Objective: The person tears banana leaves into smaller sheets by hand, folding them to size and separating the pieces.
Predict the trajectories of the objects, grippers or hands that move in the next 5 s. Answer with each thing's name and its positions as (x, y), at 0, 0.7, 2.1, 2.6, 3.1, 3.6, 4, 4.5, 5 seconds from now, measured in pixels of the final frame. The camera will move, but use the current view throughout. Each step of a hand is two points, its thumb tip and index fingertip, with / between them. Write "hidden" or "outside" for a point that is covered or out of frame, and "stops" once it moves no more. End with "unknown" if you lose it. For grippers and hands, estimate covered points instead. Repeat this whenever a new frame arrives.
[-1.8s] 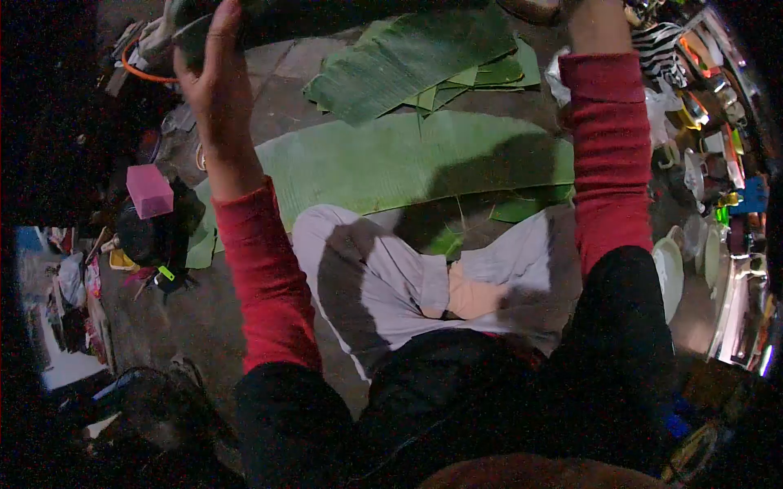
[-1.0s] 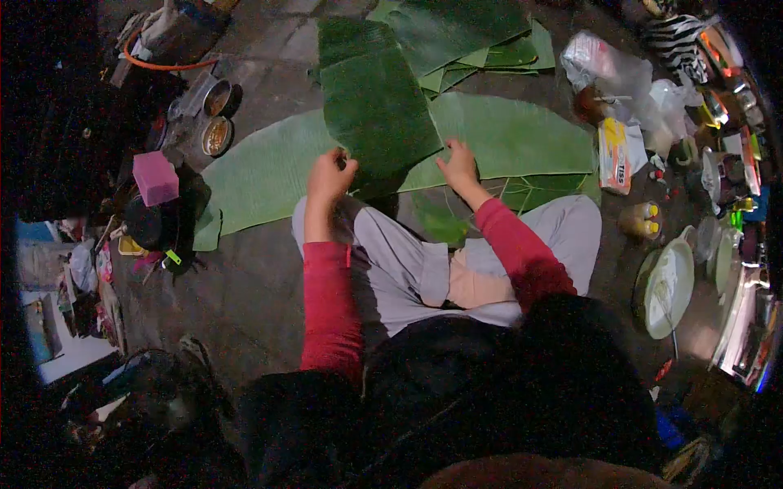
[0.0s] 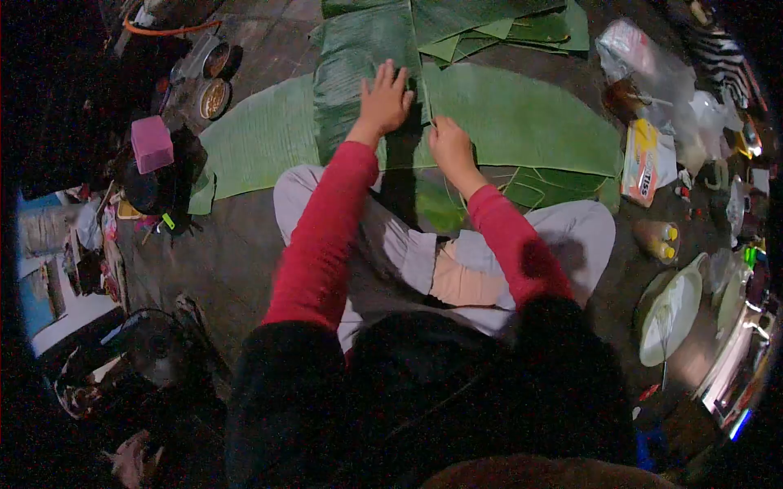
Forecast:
dark green banana leaf sheet: (362, 55) (361, 63) (360, 66) (361, 66) (363, 68) (374, 66) (367, 60) (362, 75) (358, 79)
thin leaf rib strip: (429, 112) (442, 114) (434, 124) (461, 155) (472, 82) (456, 105) (434, 137) (533, 75) (580, 152)
left hand: (406, 95)/(397, 72) (417, 89)/(413, 67) (419, 94)/(414, 72) (419, 97)/(416, 75) (419, 97)/(416, 75) (411, 113)/(404, 99) (418, 82)/(421, 60) (416, 82)/(419, 61) (403, 108)/(412, 87)
right hand: (434, 130)/(437, 124) (452, 123)/(449, 114) (428, 113)/(441, 113) (428, 104)/(435, 106) (476, 88)/(481, 88) (470, 104)/(473, 101) (442, 131)/(452, 133) (543, 78)/(549, 84) (515, 144)/(522, 137)

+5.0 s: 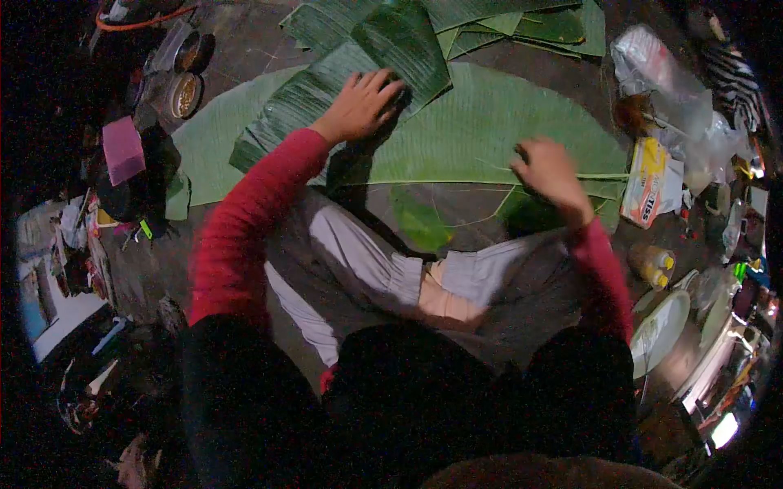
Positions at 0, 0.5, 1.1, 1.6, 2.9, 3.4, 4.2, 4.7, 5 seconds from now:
dark green banana leaf sheet: (338, 78) (345, 82) (342, 82) (340, 82) (368, 112) (372, 104) (394, 94) stops
thin leaf rib strip: (587, 177) (509, 147) (507, 149) (507, 124) (532, 152) (532, 157) (520, 172) (623, 227) (616, 170)
left hand: (390, 113)/(401, 88) (414, 93)/(425, 67) unknown
right hand: (515, 162)/(523, 153) (435, 143)/(439, 139) (419, 126)/(429, 123) (521, 111)/(524, 113) (494, 176)/(499, 179) (493, 186)/(498, 190) (516, 168)/(520, 168) (643, 202)/(646, 207) (631, 165)/(647, 159)

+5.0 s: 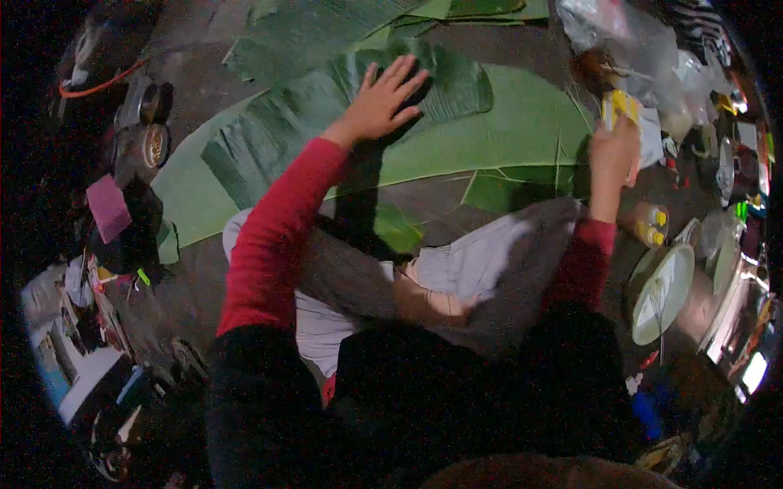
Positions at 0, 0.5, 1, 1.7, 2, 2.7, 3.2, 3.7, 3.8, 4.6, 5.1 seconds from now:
dark green banana leaf sheet: (330, 104) (325, 122) (320, 48) outside stops
long light green banana leaf: (404, 149) (404, 149) (404, 149) (404, 149) (406, 127) (405, 107) (428, 141) (422, 174) (425, 195) (384, 169) (405, 142)
left hand: (414, 105)/(423, 74) (233, 174)/(219, 174) (235, 143)/(219, 138) (356, 123)/(361, 91) (370, 153)/(377, 112) (335, 140)/(342, 122) (329, 142)/(324, 130) (493, 186)/(494, 161) (513, 192)/(518, 165) (388, 110)/(388, 81) (387, 90)/(388, 69)
right hand: (597, 123)/(613, 113) (441, 80)/(469, 61) outside (480, 51)/(492, 32) (534, 163)/(544, 140) (579, 140)/(586, 144) (576, 144)/(586, 116) (595, 127)/(586, 113) (605, 134)/(600, 119) (643, 170)/(640, 152) (649, 177)/(644, 162)

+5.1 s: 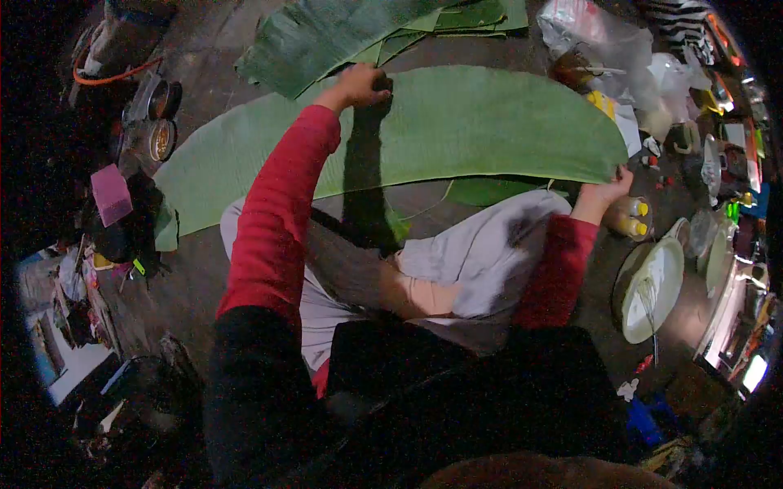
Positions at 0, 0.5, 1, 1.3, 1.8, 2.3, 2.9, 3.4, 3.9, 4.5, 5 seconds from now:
long light green banana leaf: (389, 130) (379, 137) (373, 139) (374, 141) (367, 144) (354, 137) (310, 121) (293, 131) (304, 124) (283, 145) (257, 175)
left hand: (379, 95)/(380, 76) (377, 94)/(378, 73) (387, 83)/(381, 77) (386, 81)/(384, 77) (371, 81)/(368, 83) (343, 63)/(338, 65) (263, 48)/(266, 46) (335, 56)/(324, 28) (365, 70)/(353, 69) (323, 108)/(319, 88) (302, 128)/(293, 118)
right hand: (624, 165)/(619, 152) (629, 173)/(620, 161) (426, 70)/(433, 49) (386, 84)/(394, 76) (367, 82)/(376, 73) (371, 61)/(382, 57) outside outside outside (342, 77)/(336, 65) (320, 105)/(318, 83)

